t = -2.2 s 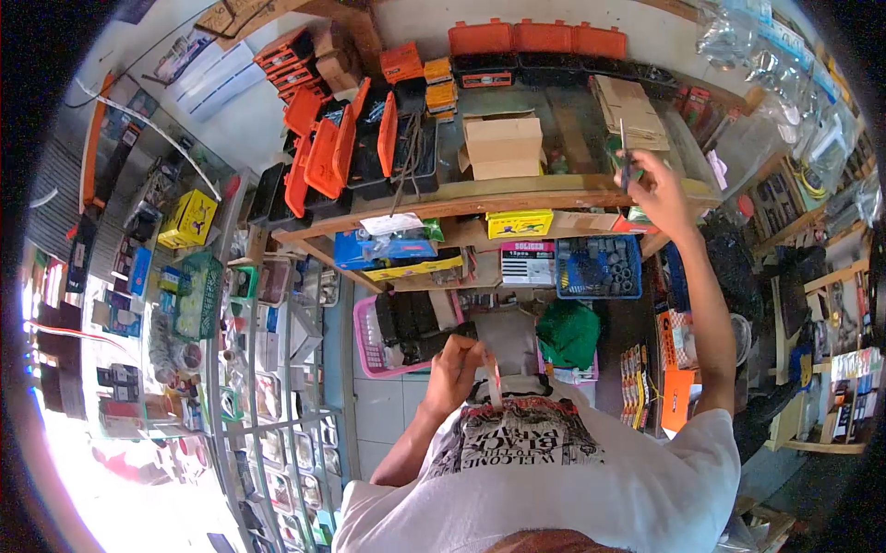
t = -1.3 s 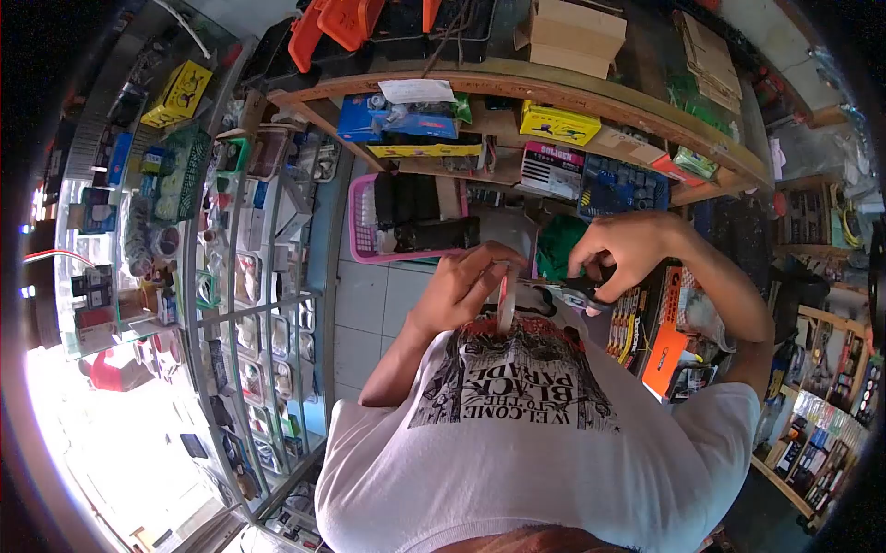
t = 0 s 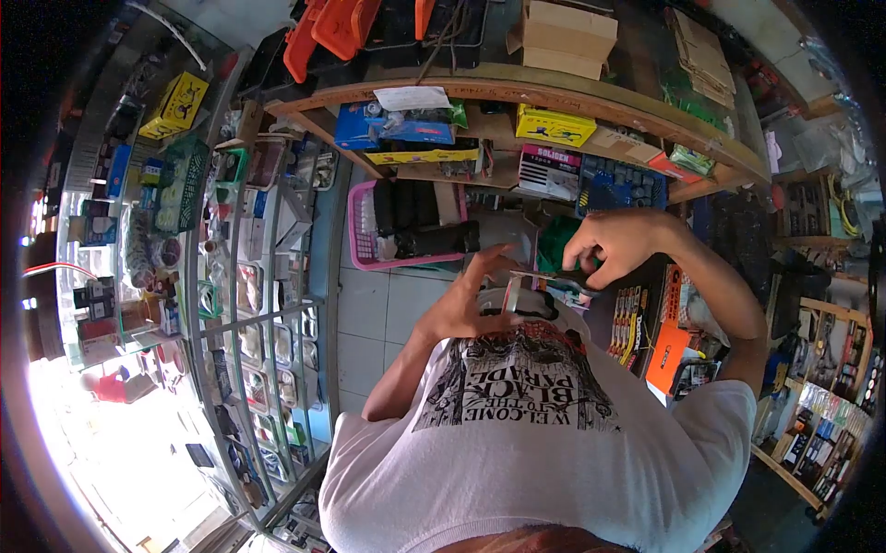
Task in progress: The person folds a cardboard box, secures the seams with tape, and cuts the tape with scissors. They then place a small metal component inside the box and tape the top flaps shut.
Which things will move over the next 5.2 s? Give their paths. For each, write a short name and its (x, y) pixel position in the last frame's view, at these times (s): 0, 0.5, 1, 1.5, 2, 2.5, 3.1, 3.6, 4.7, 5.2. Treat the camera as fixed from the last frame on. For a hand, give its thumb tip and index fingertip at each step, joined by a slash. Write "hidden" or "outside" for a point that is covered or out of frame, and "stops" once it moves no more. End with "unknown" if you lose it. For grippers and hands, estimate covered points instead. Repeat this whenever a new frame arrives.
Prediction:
black-handled scissors: (565, 279) (627, 182) (669, 89) stops
roll of clear tape: (511, 296) (507, 272) (571, 198) (685, 105) (651, 81) (636, 81) stops
small brown cardboard box: (566, 37) (566, 37) (566, 37) (566, 37) (566, 37) (566, 37) (566, 37) (575, 34) (548, 42) (551, 42)
left hand: (515, 322)/(511, 250) (518, 301)/(507, 218) (580, 251)/(574, 117) (688, 142)/(701, 68) (661, 104)/(671, 52) (719, 189)/(716, 102) (687, 133)/(693, 54) (627, 39)/outside (597, 55)/(590, 19) (599, 53)/(594, 21)
right hand: (592, 289)/(574, 271) (642, 205)/(641, 177) (676, 98)/(685, 89) (735, 123)/(725, 116) (720, 243)/(716, 232) (730, 157)/(714, 133) (693, 73)/(695, 63) (668, 35)/(671, 34) (642, 23)/(624, 19) (642, 18)/(618, 15)

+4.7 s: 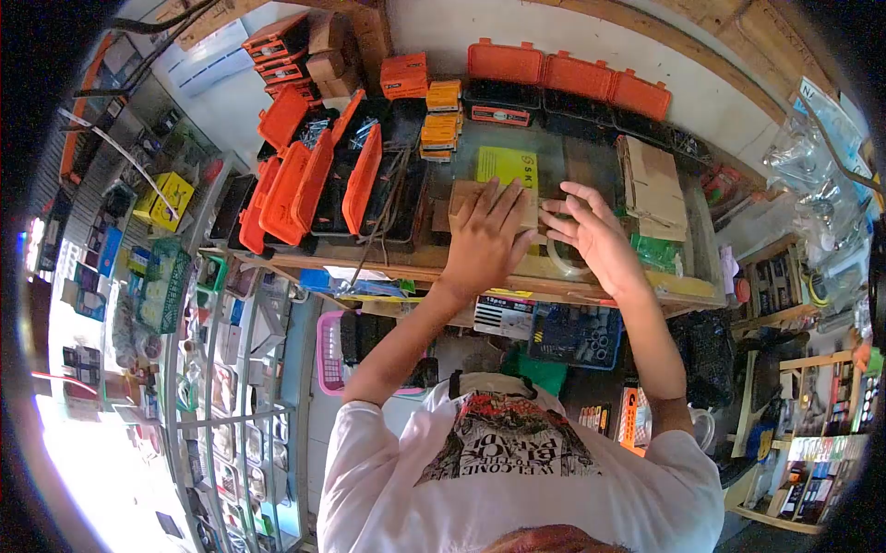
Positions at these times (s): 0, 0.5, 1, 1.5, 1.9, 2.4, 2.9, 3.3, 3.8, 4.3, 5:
right hand: (573, 199)/(560, 187) (575, 191)/(554, 184) (555, 195)/(556, 182) (545, 210)/(559, 190) (544, 220)/(550, 199) (542, 210)/(553, 197) (534, 200)/(536, 211) (560, 193)/(558, 211) (534, 204)/(536, 212) (558, 211)/(545, 213) (540, 247)/(538, 205)

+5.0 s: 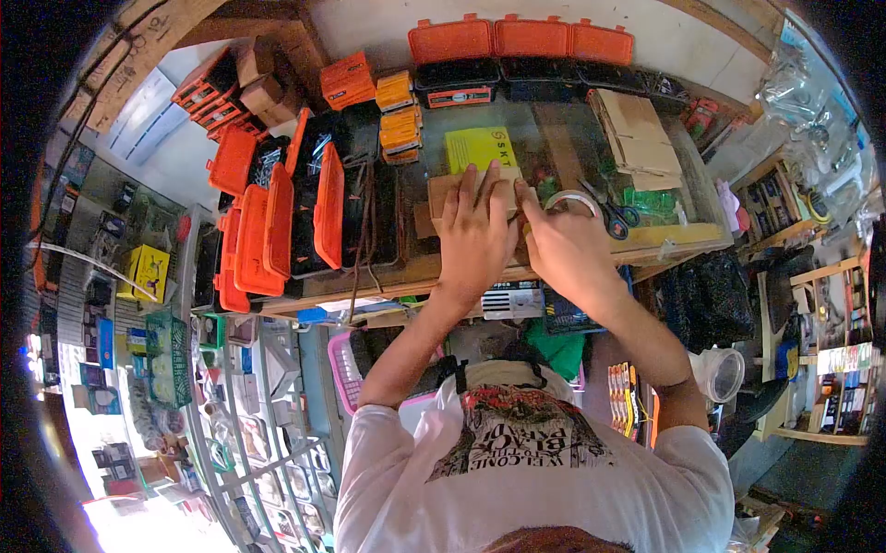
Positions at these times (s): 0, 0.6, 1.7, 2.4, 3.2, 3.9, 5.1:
small brown cardboard box: (475, 202) (478, 205) (549, 236) (500, 233) (488, 232) (490, 242) (490, 244)
left hand: (514, 218)/(501, 179) (518, 221)/(511, 179) (562, 285)/(544, 226) (516, 290)/(519, 238) (503, 262)/(498, 202) (499, 256)/(493, 213) (505, 253)/(497, 208)
right hand: (538, 231)/(524, 187) (539, 225)/(541, 191) (619, 280)/(643, 220) (556, 255)/(568, 214) (528, 203)/(526, 207) (517, 208)/(519, 213) (517, 204)/(520, 206)

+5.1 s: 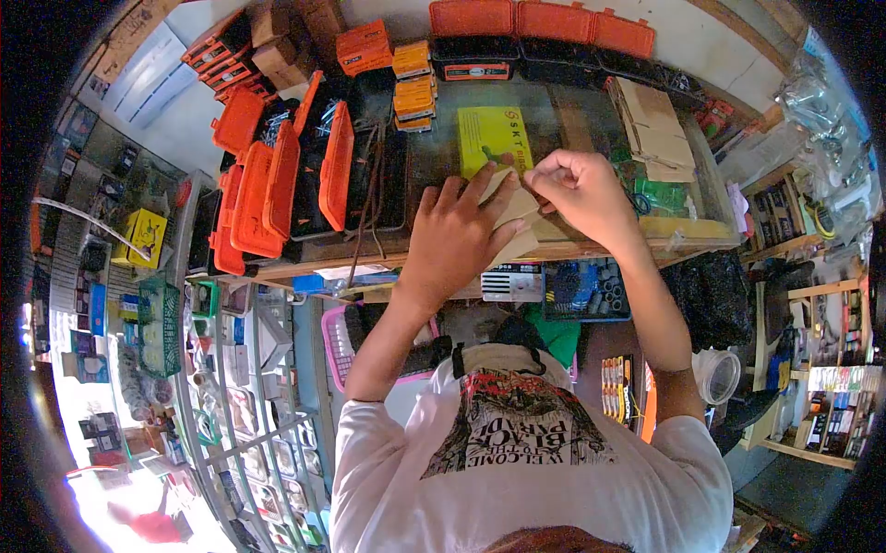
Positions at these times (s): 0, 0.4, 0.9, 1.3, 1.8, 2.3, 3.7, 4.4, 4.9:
left hand: (516, 227)/(512, 180) (519, 225)/(511, 182) (518, 227)/(511, 182) (516, 226)/(509, 180) (516, 226)/(505, 180) (514, 230)/(516, 178) (517, 230)/(514, 176) (515, 232)/(509, 183) (516, 232)/(507, 197)
right hand: (532, 178)/(535, 181) (530, 179)/(531, 182) (540, 169)/(539, 175) (528, 178)/(532, 183) (522, 189)/(528, 189) (516, 240)/(525, 203) (540, 225)/(562, 169) (531, 248)/(547, 182) (529, 249)/(544, 186)

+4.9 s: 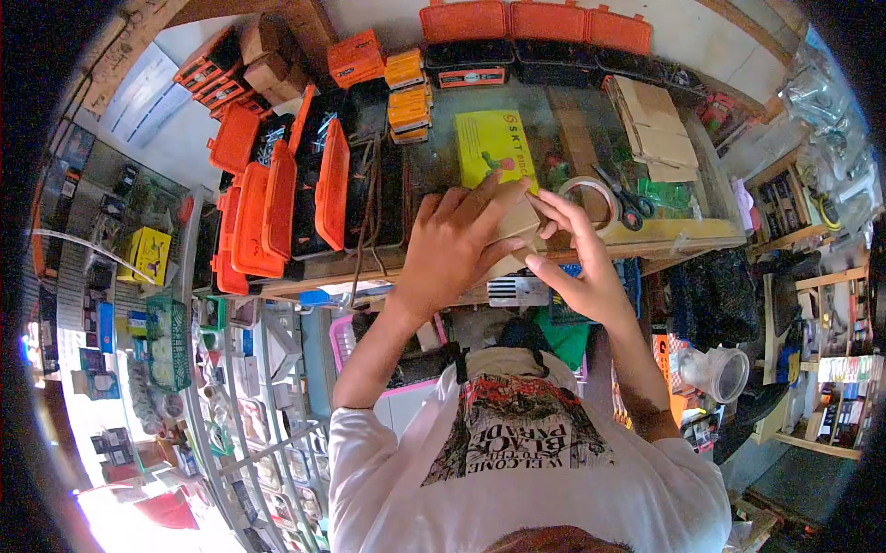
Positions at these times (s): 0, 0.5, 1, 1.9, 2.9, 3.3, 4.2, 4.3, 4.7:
roll of clear tape: (588, 206) (588, 206) (588, 206) hidden (603, 217) (632, 235) (596, 488) (583, 489) (570, 481)
small brown cardboard box: (505, 227) (508, 226) (503, 226) (509, 226) (491, 201) (509, 196) (501, 194) stops
left hand: (516, 244)/(506, 209) (523, 247)/(515, 167) (516, 241)/(507, 169) (515, 241)/(515, 204) (507, 187)/(479, 166) (530, 193)/(494, 154) (565, 399)/(580, 378) (565, 391)/(560, 394) (530, 474)/(568, 418)
right hand: (529, 262)/(543, 196) (539, 247)/(554, 171) (521, 260)/(520, 202) (549, 242)/(537, 201) (599, 248)/(600, 226) (622, 260)/(625, 248) (587, 438)/(589, 444) (583, 440)/(583, 448) (583, 455)/(585, 466)

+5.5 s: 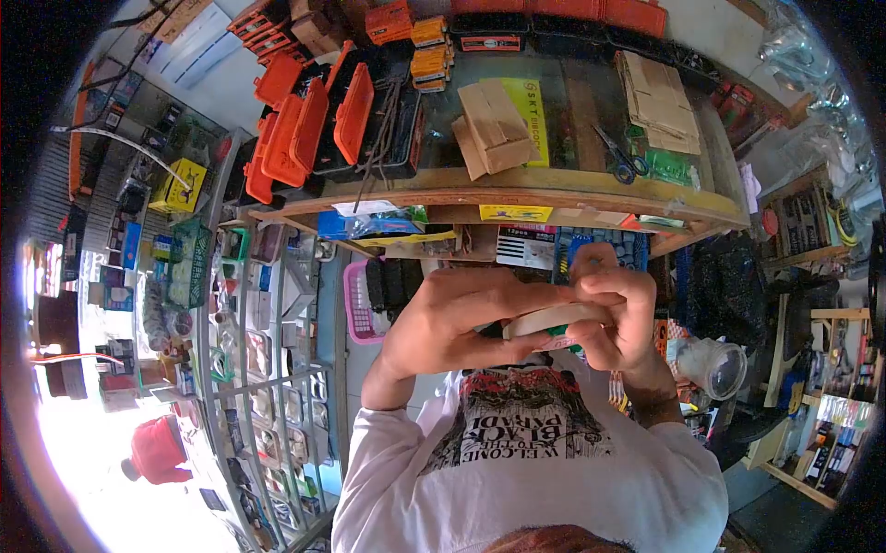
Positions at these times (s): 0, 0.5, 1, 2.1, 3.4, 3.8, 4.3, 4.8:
roll of clear tape: (556, 321) (552, 316) (553, 299) (553, 287) (564, 283) (561, 297) (545, 350) (553, 342)
left hand: (545, 353)/(558, 296) (527, 347)/(545, 310) (540, 328)/(549, 282) (494, 268)/(483, 259) (525, 270)/(526, 256) (532, 285)/(533, 272) (510, 316)/(513, 305) (559, 283)/(547, 281)
right hand: (556, 334)/(566, 283) (547, 343)/(551, 296) (552, 325)/(552, 279) (552, 268)/(544, 244) (560, 267)/(557, 235) (559, 266)/(542, 241) (536, 334)/(528, 321) (639, 175)/(644, 158)

